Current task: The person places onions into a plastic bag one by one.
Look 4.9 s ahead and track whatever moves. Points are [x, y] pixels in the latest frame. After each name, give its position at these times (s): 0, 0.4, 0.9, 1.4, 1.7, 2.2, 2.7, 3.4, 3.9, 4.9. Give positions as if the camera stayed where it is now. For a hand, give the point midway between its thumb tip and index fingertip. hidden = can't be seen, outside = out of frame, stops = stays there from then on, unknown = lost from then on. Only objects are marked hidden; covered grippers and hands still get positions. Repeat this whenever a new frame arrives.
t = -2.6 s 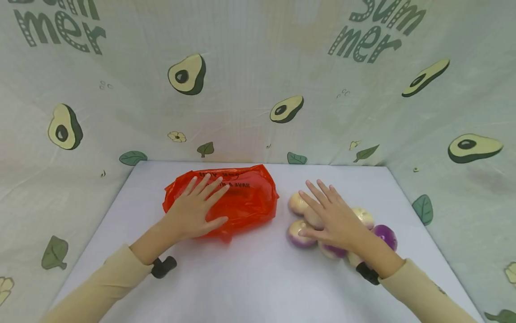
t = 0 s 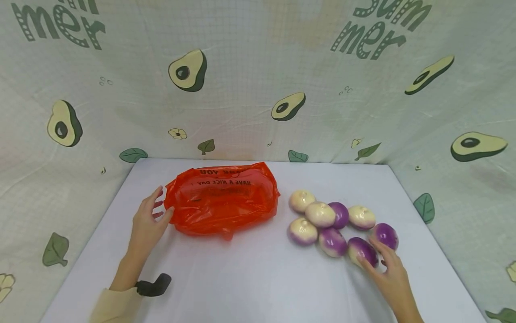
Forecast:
purple and white onion: [362, 253] [362, 253] [363, 253] [363, 254] [363, 254] [365, 248] [350, 234] [312, 213] [277, 202] [249, 198]
right hand: [370, 252] [372, 257] [372, 258] [372, 258] [373, 259] [376, 254] [360, 240] [319, 219] [282, 205] [247, 197]

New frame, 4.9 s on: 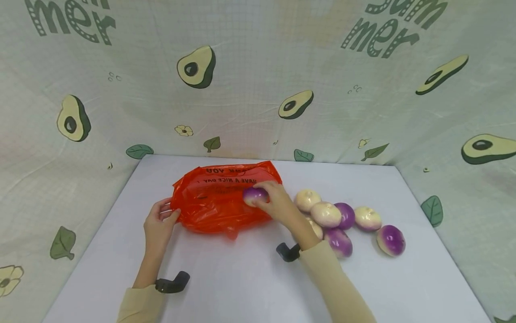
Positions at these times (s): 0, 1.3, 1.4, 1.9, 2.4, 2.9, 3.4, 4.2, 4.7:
right hand: [253, 196] [249, 194] [248, 192] [255, 185] [273, 185] [290, 196] [312, 207] [332, 212] [332, 215]

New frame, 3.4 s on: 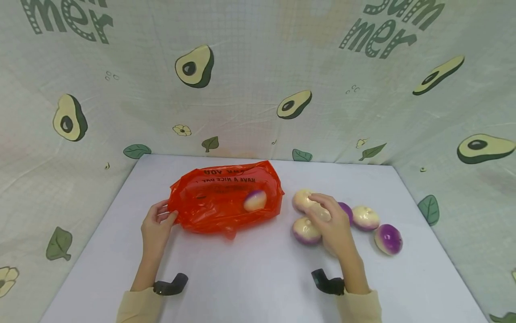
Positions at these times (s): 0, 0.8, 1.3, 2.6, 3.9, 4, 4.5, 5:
mostly white onion: [322, 214] [322, 214] [323, 214] [324, 214] [304, 206] [301, 205] [286, 200] [275, 198]
right hand: [310, 206] [330, 212] [331, 214] [328, 215] [308, 207] [304, 207] [288, 201] [277, 198]

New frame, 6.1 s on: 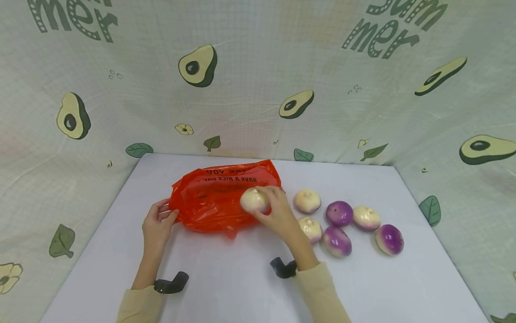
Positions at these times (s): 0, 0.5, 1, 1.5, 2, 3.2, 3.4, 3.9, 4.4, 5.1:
mostly white onion: [255, 201] [248, 200] [247, 194] [246, 190] stops
right hand: [255, 202] [247, 200] [241, 206] [247, 204] [262, 208] [300, 226] [304, 227] [309, 226] [310, 230] [310, 231]

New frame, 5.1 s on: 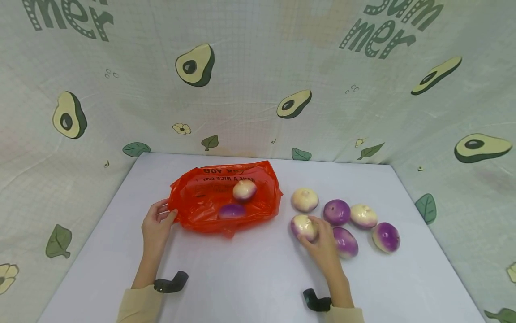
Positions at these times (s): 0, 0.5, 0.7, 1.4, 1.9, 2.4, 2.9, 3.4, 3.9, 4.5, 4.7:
white onion with purple base: [304, 228] [304, 229] [303, 226] [297, 215] [282, 204] [263, 200] [254, 200] [252, 199] [255, 203] stops
right hand: [308, 230] [307, 230] [307, 230] [300, 218] [284, 207] [263, 203] [253, 202] [252, 202] [254, 205] [258, 203] [263, 203]

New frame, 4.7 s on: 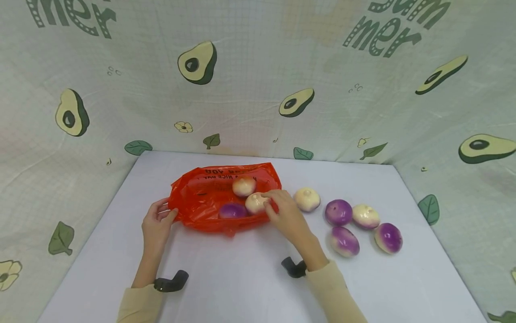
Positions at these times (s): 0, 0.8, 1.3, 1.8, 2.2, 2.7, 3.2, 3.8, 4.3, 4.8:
mostly purple onion: [344, 241] [344, 241] [344, 241] [344, 241] [344, 241] [345, 241] [346, 241] [346, 242] [345, 243] [333, 241]
right hand: [265, 202] [303, 215] [331, 225] [346, 232] [351, 235] [353, 238] [351, 240] [352, 241] [350, 242] [339, 241]

